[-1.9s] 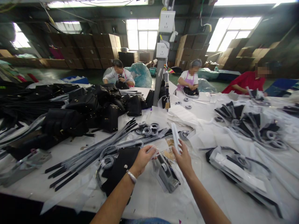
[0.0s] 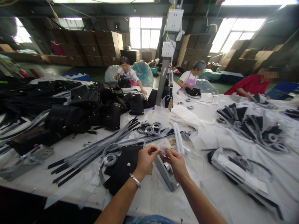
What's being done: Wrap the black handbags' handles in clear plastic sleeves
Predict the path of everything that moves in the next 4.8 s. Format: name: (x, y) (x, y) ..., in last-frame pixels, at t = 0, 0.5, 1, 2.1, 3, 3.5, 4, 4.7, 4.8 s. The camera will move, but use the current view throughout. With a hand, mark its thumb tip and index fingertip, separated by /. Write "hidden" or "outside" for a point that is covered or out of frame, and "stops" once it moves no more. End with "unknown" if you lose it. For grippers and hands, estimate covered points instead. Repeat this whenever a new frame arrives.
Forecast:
black handbag with wrapped handle: (124, 168) (124, 168) (124, 168) (126, 172) (138, 175) (141, 174) (144, 172) (148, 171) (148, 172)
brown paper hang tag with string: (163, 153) (161, 156) (161, 162) (151, 187) (149, 185) (154, 197) (160, 209) stops
left hand: (161, 150)/(159, 150) (155, 147)/(155, 148) (157, 150)/(156, 152) (110, 164)/(112, 164) (125, 179)/(128, 174) (141, 185)/(144, 186) (144, 194)/(147, 193) (152, 208)/(153, 201) (153, 210)/(153, 201)
right hand: (167, 149)/(162, 149) (168, 150)/(164, 150) (167, 151)/(166, 144) (143, 169)/(143, 174) (141, 170)/(140, 172) (147, 184)/(145, 189) (156, 201)/(154, 197) (158, 208)/(153, 206) (158, 208)/(153, 207)

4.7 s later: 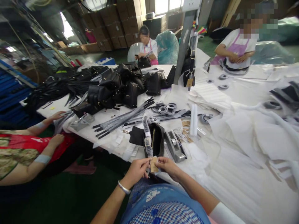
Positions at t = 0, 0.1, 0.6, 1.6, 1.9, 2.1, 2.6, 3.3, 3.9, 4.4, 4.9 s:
black handbag with wrapped handle: (153, 141) (154, 141) (156, 142) (157, 143) (157, 145) (158, 145) (156, 143) (147, 145) (150, 145) (151, 148) (152, 145)
brown paper hang tag with string: (154, 164) (155, 165) (153, 165) (150, 164) (149, 163) (149, 162) (144, 165) (137, 168) (143, 172) (143, 167) (143, 161)
left hand: (150, 162)/(153, 159) (150, 163)/(153, 160) (150, 174)/(155, 170) (148, 179)/(151, 170) (152, 179)/(152, 168) (151, 176)/(152, 166) (144, 175)/(146, 168) (137, 171)/(137, 169) (144, 177)/(145, 176) (149, 146)/(143, 137) (145, 140)/(141, 136)
right hand: (154, 164)/(152, 163) (154, 164)/(152, 163) (153, 165)/(152, 165) (150, 164)/(151, 166) (150, 162)/(150, 166) (150, 162)/(149, 167) (146, 156)/(145, 157) (143, 141)/(142, 141) (148, 141)/(147, 139) (154, 140)/(152, 144) (160, 145)/(161, 145)

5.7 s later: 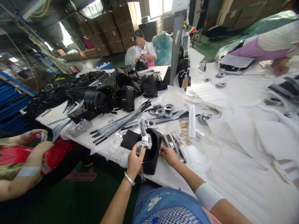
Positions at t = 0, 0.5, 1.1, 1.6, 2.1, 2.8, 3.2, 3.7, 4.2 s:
black handbag with wrapped handle: (149, 151) (147, 151) (149, 150) (148, 151) (146, 151) (143, 151) (142, 151) (142, 149) (141, 152)
brown paper hang tag with string: hidden hidden hidden hidden (135, 166) (131, 165) (129, 164) (128, 163) (125, 164)
left hand: (144, 148)/(141, 142) (150, 158)/(143, 139) (146, 153)/(142, 140) (146, 154)/(143, 141) (140, 150)/(139, 138) (138, 150)/(137, 138) (135, 150)/(134, 138) (133, 149)/(132, 138) (131, 142)/(133, 136)
right hand: (158, 151)/(159, 151) (159, 150)/(158, 151) (160, 147)/(159, 147) (159, 148)/(157, 150) (157, 148)/(156, 149) (155, 147)/(154, 148) (153, 148)/(154, 149) (163, 172)/(161, 173) (170, 215)/(166, 211)

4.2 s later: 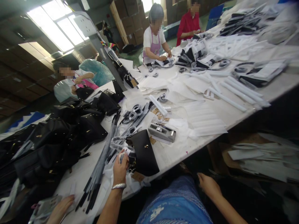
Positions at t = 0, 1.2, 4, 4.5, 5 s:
black handbag with wrapped handle: (143, 154) (146, 128) hidden hidden (149, 73)
brown paper hang tag with string: (138, 177) (103, 145) hidden hidden hidden
black handbag with gold clasp: (93, 129) (93, 129) (93, 128) (98, 126) (122, 133)
left hand: (127, 153)/(125, 149) (115, 124)/(117, 116) (92, 131)/(89, 133) (90, 125)/(89, 126) (124, 135)/(124, 136)
right hand: (198, 176)/(194, 177) (130, 80)/(134, 80) unknown

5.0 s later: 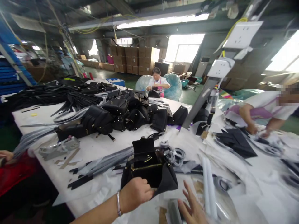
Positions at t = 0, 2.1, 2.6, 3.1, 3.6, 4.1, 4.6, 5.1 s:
black handbag with gold clasp: (149, 174) hidden (142, 209) stops
black strap in clear plastic sleeve: hidden (133, 151) (136, 148) (153, 182) (169, 217) (141, 200) (126, 191) (127, 181)
left hand: (153, 194)/(151, 195) (135, 152)/(134, 149) (135, 151)/(134, 150) (145, 196)/(148, 184) (133, 223)/(142, 201) (145, 200)/(150, 180) (116, 154)/(114, 149) (121, 173)/(118, 177)

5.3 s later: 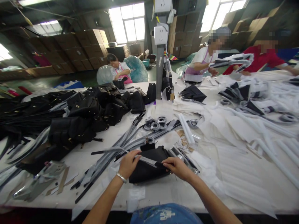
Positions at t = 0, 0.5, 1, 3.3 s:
black handbag with gold clasp: (149, 164) (151, 166) (152, 175) (153, 185)
black strap in clear plastic sleeve: (131, 154) (121, 157) (122, 171) (138, 179)
left hand: (140, 157)/(141, 156) (151, 156)/(151, 154) (154, 176)/(156, 173) (158, 188)/(155, 180)
right hand: (164, 165)/(161, 166) (163, 154)/(159, 147) (165, 178)/(161, 172) unknown

